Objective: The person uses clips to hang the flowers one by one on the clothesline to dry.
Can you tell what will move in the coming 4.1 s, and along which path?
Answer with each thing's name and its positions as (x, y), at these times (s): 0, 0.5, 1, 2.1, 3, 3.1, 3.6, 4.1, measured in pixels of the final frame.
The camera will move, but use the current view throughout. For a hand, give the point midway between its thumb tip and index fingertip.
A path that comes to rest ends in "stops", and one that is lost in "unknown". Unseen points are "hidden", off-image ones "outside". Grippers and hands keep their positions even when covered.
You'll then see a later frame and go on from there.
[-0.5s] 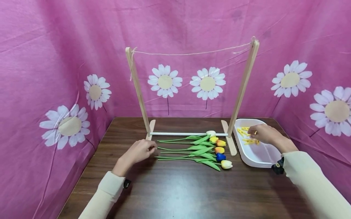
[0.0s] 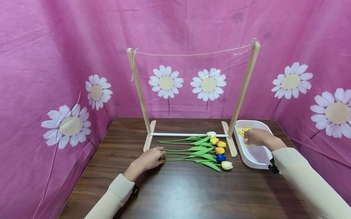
cream and peach tulip: (198, 161) (198, 161) (198, 162) (199, 158) (193, 153) (193, 152) (188, 146) (180, 137)
yellow clothespin: hidden hidden hidden (246, 134) (246, 124) (245, 123) (240, 122) (229, 118)
left hand: (167, 162) (168, 160) (167, 162) (174, 155) (184, 143) (185, 142) (188, 141) (183, 129)
right hand: (252, 143) (252, 146) (252, 147) (251, 137) (249, 125) (248, 124) (240, 124) (229, 120)

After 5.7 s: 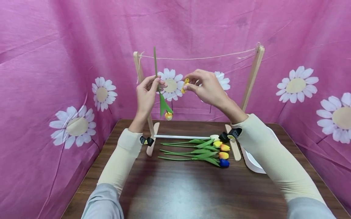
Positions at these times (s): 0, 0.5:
yellow clothespin: (185, 86) (169, 60)
right hand: (187, 83) (172, 54)

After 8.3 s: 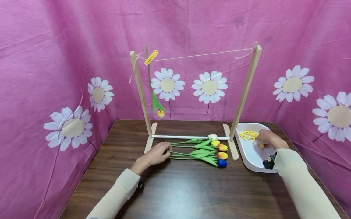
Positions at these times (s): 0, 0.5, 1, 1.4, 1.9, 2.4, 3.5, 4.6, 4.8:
blue tulip: (196, 158) (196, 154) (197, 152) (192, 148) (188, 143) (180, 132) (172, 104) (167, 89) (166, 88)
yellow clothespin: hidden hidden (258, 129) (258, 125) (251, 124) (236, 123) (203, 107) (182, 69) (176, 60)
left hand: (173, 154) (177, 150) (180, 146) (179, 137) (181, 129) (184, 125) (179, 90) (173, 76) (172, 74)

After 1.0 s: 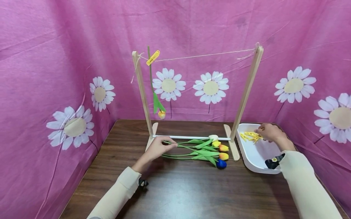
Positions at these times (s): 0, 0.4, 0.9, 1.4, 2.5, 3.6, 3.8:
blue tulip: (197, 152) (193, 148) (189, 144) (181, 132) (173, 104) (169, 90) (168, 89)
yellow clothespin: (259, 130) (259, 125) (252, 125) (238, 123) (204, 107) (183, 69) (177, 60)
left hand: (181, 146) (180, 137) (182, 130) (185, 125) (180, 90) (174, 76) (174, 75)
right hand: (264, 132) (263, 128) (254, 127) (239, 126) (204, 105) (185, 63) (179, 51)

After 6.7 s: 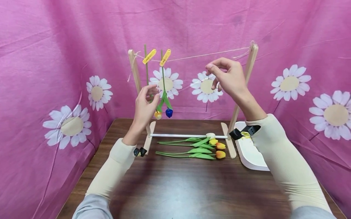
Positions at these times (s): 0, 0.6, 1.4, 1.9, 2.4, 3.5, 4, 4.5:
left hand: (161, 89) (165, 120) (171, 150) (172, 156) (172, 159) (169, 145) (169, 143) (171, 138)
right hand: (210, 65) (239, 89) (256, 115) (252, 127) unknown

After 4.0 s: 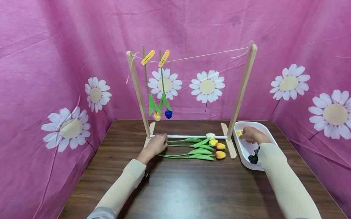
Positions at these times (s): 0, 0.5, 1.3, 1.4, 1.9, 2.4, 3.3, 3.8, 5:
white tulip: (188, 140) (189, 137) (187, 131) (187, 130) (185, 125) (182, 118) (180, 101) (178, 90) (177, 86)
yellow clothespin: hidden (243, 133) (245, 126) (245, 124) (248, 116) (247, 106) (255, 86) (226, 87) (189, 60)
left hand: (168, 144) (170, 138) (174, 126) (175, 124) (178, 117) (184, 110) (183, 89) (181, 76) (182, 72)

